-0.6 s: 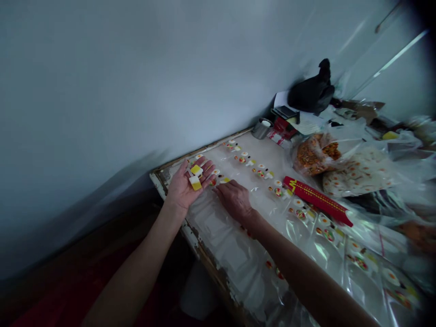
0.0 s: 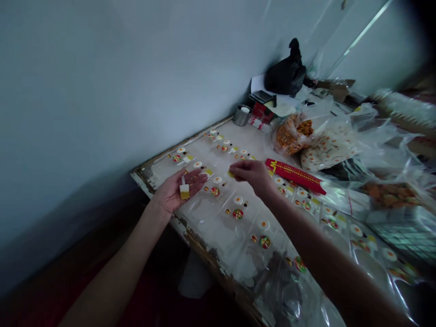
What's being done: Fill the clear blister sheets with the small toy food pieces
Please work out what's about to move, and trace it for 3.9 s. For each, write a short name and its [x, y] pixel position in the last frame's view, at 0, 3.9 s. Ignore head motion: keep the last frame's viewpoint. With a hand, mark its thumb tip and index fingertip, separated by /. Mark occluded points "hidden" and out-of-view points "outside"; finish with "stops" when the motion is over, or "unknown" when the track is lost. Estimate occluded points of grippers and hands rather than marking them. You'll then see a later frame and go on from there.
left hand: [187, 168]/[201, 170] outside

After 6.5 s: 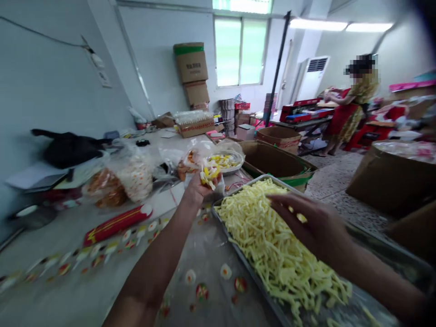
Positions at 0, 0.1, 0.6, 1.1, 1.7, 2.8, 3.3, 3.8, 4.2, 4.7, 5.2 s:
handful of yellow toy popsicles: [210, 175] [204, 189] outside outside outside [79, 305] [152, 267] [140, 285] [62, 319] [82, 310] [114, 311]
yellow toy popsicle: hidden hidden hidden hidden hidden hidden hidden hidden [149, 294] [166, 292] [164, 293]
left hand: [208, 167]/[212, 167] [204, 179]/[209, 179] [111, 320]/[118, 307] outside outside [83, 286]/[94, 269] [149, 253]/[157, 242] [139, 269]/[152, 254] [67, 297]/[87, 277] [85, 294]/[105, 273] [118, 288]/[137, 271]
right hand: [272, 210]/[260, 200] [244, 196]/[235, 189] outside outside outside [144, 231]/[138, 231] [161, 261]/[152, 259] [133, 287]/[128, 288] [156, 287]/[155, 283] [171, 285]/[168, 282] [111, 278]/[120, 279]

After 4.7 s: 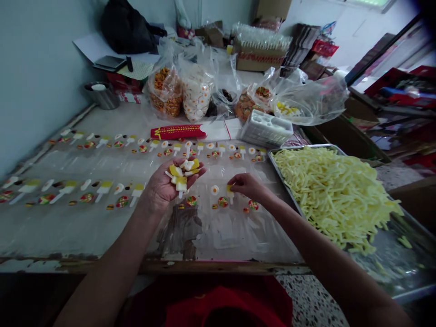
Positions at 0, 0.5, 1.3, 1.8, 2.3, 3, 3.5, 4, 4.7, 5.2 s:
handful of yellow toy popsicles: [183, 174] [199, 185] [186, 193] [171, 193] [169, 192] [195, 187] [196, 189] [200, 190] [204, 181] [224, 193]
yellow toy popsicle: hidden hidden hidden [195, 167] [201, 192] stops
yellow toy popsicle: hidden hidden hidden hidden hidden hidden hidden [205, 184] [270, 194] [259, 193]
left hand: [186, 165]/[195, 158] [204, 172]/[213, 169] [193, 179]/[204, 181] [177, 177]/[188, 178] [173, 182]/[184, 174] [197, 174]/[201, 165] [201, 177]/[204, 167] [198, 175]/[207, 171] [208, 167]/[212, 160] [231, 181]/[232, 172]
right hand: [232, 190]/[229, 187] [206, 162]/[207, 167] [191, 173]/[199, 179] [196, 165]/[209, 165] [199, 182]/[202, 179] [218, 177]/[214, 176] [211, 181]/[210, 180] [210, 185]/[212, 187] [286, 204]/[278, 199] [267, 204]/[260, 195]

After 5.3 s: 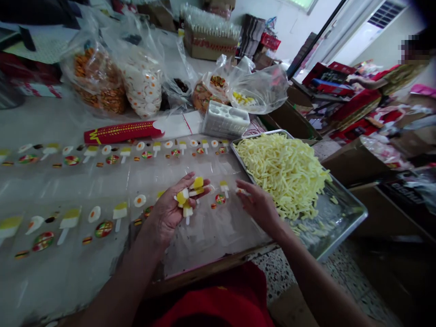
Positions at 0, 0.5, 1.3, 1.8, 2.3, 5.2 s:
handful of yellow toy popsicles: [189, 195] [225, 202] [248, 222] [248, 227] [245, 224] hidden
yellow toy popsicle: hidden [234, 195] [250, 187] [247, 187] hidden [246, 183]
left hand: [196, 181]/[197, 172] [235, 186]/[233, 177] [266, 215]/[263, 212] [261, 220]/[260, 215] [256, 215]/[256, 215] [165, 117]/[161, 104]
right hand: [243, 191]/[239, 182] [246, 194]/[238, 190] [259, 181]/[253, 182] [251, 179]/[248, 181] [253, 188]/[252, 190] unknown

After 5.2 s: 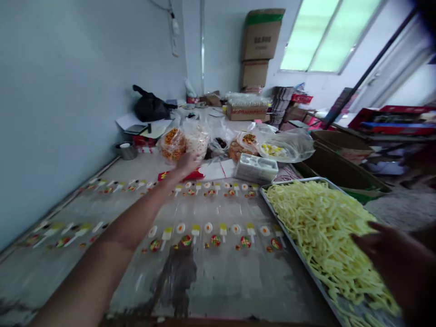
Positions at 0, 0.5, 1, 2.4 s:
stack of red fry cartons: [181, 175] [185, 173] [182, 164] [222, 193]
left hand: [210, 167]/[209, 159] [187, 176]/[196, 168] [185, 169]/[196, 160] [248, 202]/[251, 185]

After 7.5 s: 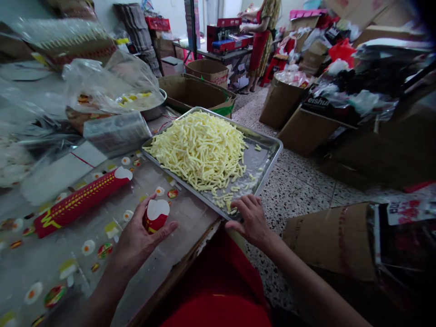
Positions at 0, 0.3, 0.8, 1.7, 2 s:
single red fry carton: [156, 216] [162, 207] [183, 202] [174, 201] [177, 200]
left hand: [174, 218]/[155, 194] [180, 215]/[159, 186] [197, 215]/[183, 183] [189, 213]/[177, 181] [192, 212]/[179, 180]
right hand: [230, 213]/[233, 209] [216, 190]/[210, 192] [230, 180]/[228, 178] [235, 193]/[227, 192] [235, 192]/[228, 190]

